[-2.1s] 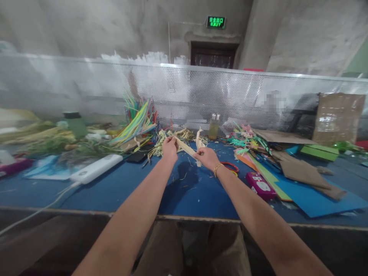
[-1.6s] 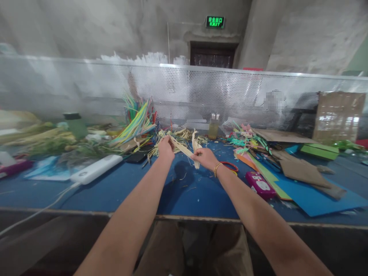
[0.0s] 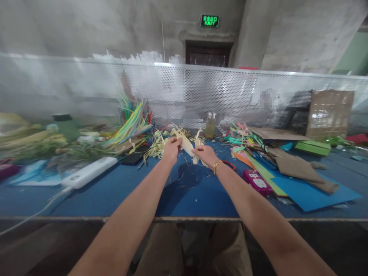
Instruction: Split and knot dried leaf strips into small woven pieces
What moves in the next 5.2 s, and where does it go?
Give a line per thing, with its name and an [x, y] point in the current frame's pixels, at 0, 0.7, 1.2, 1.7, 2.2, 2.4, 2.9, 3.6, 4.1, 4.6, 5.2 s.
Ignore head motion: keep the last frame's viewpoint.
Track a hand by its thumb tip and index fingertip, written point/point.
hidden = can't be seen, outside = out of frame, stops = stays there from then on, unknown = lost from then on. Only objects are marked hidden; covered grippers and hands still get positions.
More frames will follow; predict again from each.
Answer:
bundle of pale dried leaf strips: [186, 144] [188, 150] [185, 145] [175, 142] [175, 136] [186, 142] [174, 139] [181, 137] [174, 138] [168, 135] [185, 141]
wide pale dried husk leaf: [198, 144] [200, 142] [201, 145] [203, 145] [206, 141] [206, 142] [207, 142] [201, 145] [197, 154] [195, 151] [203, 145]
left hand: [183, 138]/[180, 141] [191, 142]/[186, 146] [186, 139]/[185, 144] [180, 142]/[179, 141] [184, 139]/[183, 143] [195, 149]/[193, 153] [186, 144]/[182, 146] [191, 145]/[189, 146] [185, 138]/[182, 140] [178, 134]/[178, 135] [194, 146]/[191, 148]
right hand: [192, 152]/[194, 155] [192, 150]/[195, 155] [198, 147]/[198, 149] [201, 145]/[200, 149] [201, 144]/[201, 147] [201, 143]/[201, 147] [201, 143]/[202, 146] [198, 150]/[205, 132] [190, 160]/[192, 153] [190, 159]/[190, 157] [196, 144]/[195, 147]

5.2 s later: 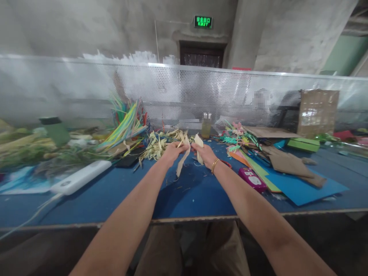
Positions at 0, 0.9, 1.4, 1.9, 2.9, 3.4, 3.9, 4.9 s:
bundle of pale dried leaf strips: [181, 142] [180, 141] [179, 137] [183, 137] [167, 137] [179, 134] [171, 132] [175, 134]
wide pale dried husk leaf: [199, 146] [204, 144] [196, 148] [202, 146] [208, 146] [201, 145] [195, 146] [188, 154]
left hand: [190, 147]/[187, 149] [189, 146]/[187, 147] [187, 142]/[183, 144] [189, 145]/[186, 147] [175, 137]/[172, 142] [189, 143]/[187, 145] [184, 141]/[182, 144] [188, 144]/[183, 145]
right hand: [192, 144]/[191, 148] [195, 142]/[197, 143] [187, 149]/[190, 150] [193, 144]/[196, 145] [203, 140]/[205, 141] [190, 146]/[194, 149] [192, 145]/[190, 146] [188, 154]/[190, 152]

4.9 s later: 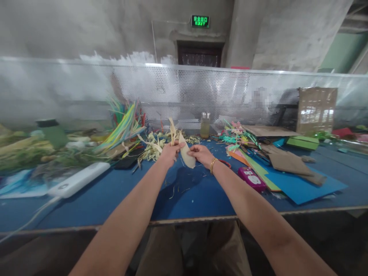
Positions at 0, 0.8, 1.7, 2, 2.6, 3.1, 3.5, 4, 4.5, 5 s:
bundle of pale dried leaf strips: [173, 135] [162, 132] [160, 130] [178, 133] [184, 142] [185, 142] [161, 132] [163, 135] [181, 137] [181, 137]
wide pale dried husk leaf: [187, 154] [186, 155] [178, 157] [189, 159] [191, 156] [191, 155] [193, 153] [196, 150] [192, 150] [190, 148]
left hand: [186, 144]/[181, 145] [178, 138]/[170, 141] [175, 137]/[169, 140] [187, 143]/[183, 144] [190, 152]/[187, 152] [190, 152]/[187, 151] [169, 137]/[167, 138] [173, 143]/[169, 142] [192, 150]/[187, 145] [192, 148]/[186, 151]
right hand: [186, 154]/[189, 153] [185, 154]/[188, 155] [184, 161]/[189, 162] [186, 153]/[189, 153] [189, 149]/[192, 150] [190, 149]/[191, 149] unknown

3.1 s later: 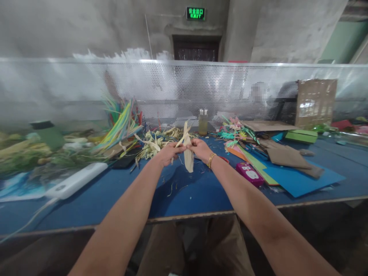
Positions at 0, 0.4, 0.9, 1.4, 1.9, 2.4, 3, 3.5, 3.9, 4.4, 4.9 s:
bundle of pale dried leaf strips: [182, 140] [157, 130] [159, 133] [178, 135] [177, 134] [178, 134] [158, 134] [163, 132] [155, 134] [136, 137] [178, 142]
wide pale dried husk leaf: [188, 153] [190, 150] [193, 147] [189, 148] [187, 146] [186, 147] [167, 136] [178, 139] [176, 142] [190, 136] [185, 148]
left hand: [187, 150]/[184, 149] [165, 135]/[163, 136] [170, 141]/[166, 140] [189, 147]/[184, 143] [189, 146]/[183, 149] [188, 147]/[180, 151] [169, 134]/[168, 137] [178, 137]/[174, 140] [172, 135]/[168, 138] [148, 132]/[153, 134] [180, 138]/[184, 141]

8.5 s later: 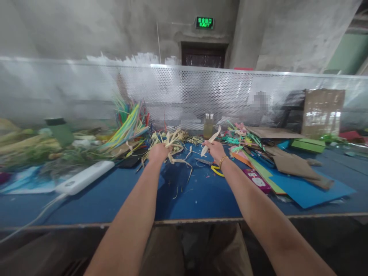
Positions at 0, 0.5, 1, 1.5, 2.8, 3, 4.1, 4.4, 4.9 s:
bundle of pale dried leaf strips: [169, 140] [167, 134] [181, 137] [157, 135] [138, 135] [158, 134] [175, 136] [190, 149] [174, 137]
wide pale dried husk leaf: [211, 140] [208, 137] [193, 141] [183, 149] [197, 139] [194, 142] [201, 138] [205, 133] [203, 134]
tangle of knotted leaf strips: hidden [169, 147] [169, 147] [169, 147] [169, 147] [169, 147] [191, 156] [197, 154] [189, 147]
left hand: [172, 149]/[170, 150] [182, 141]/[180, 139] [194, 147]/[188, 145] [174, 136]/[171, 138] [151, 135]/[151, 136] [164, 140]/[161, 140] [187, 146]/[187, 145] [194, 162]/[192, 159] [179, 142]/[175, 144]
right hand: [205, 141]/[204, 145] [200, 144]/[197, 147] [191, 151]/[195, 153] [188, 160]/[193, 158] [203, 145]/[204, 146] [198, 150]/[199, 148] [195, 145]/[197, 146] stops

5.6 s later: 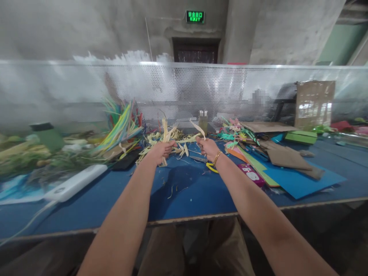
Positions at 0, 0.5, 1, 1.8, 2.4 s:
bundle of pale dried leaf strips: [167, 134] [172, 136] [159, 150] [171, 133] [171, 133]
wide pale dried husk leaf: [200, 130] [204, 131] [191, 138] [186, 141] [188, 139]
tangle of knotted leaf strips: [183, 146] [183, 147] [171, 150] [177, 156] [180, 154]
left hand: [176, 141]/[176, 146] [173, 142]/[172, 145] [162, 157]/[157, 154] [182, 142]/[177, 145] [182, 144]/[174, 145]
right hand: [196, 137]/[200, 143] [198, 137]/[201, 143] [188, 147]/[189, 148] [183, 156]/[182, 148] [189, 148]/[189, 150]

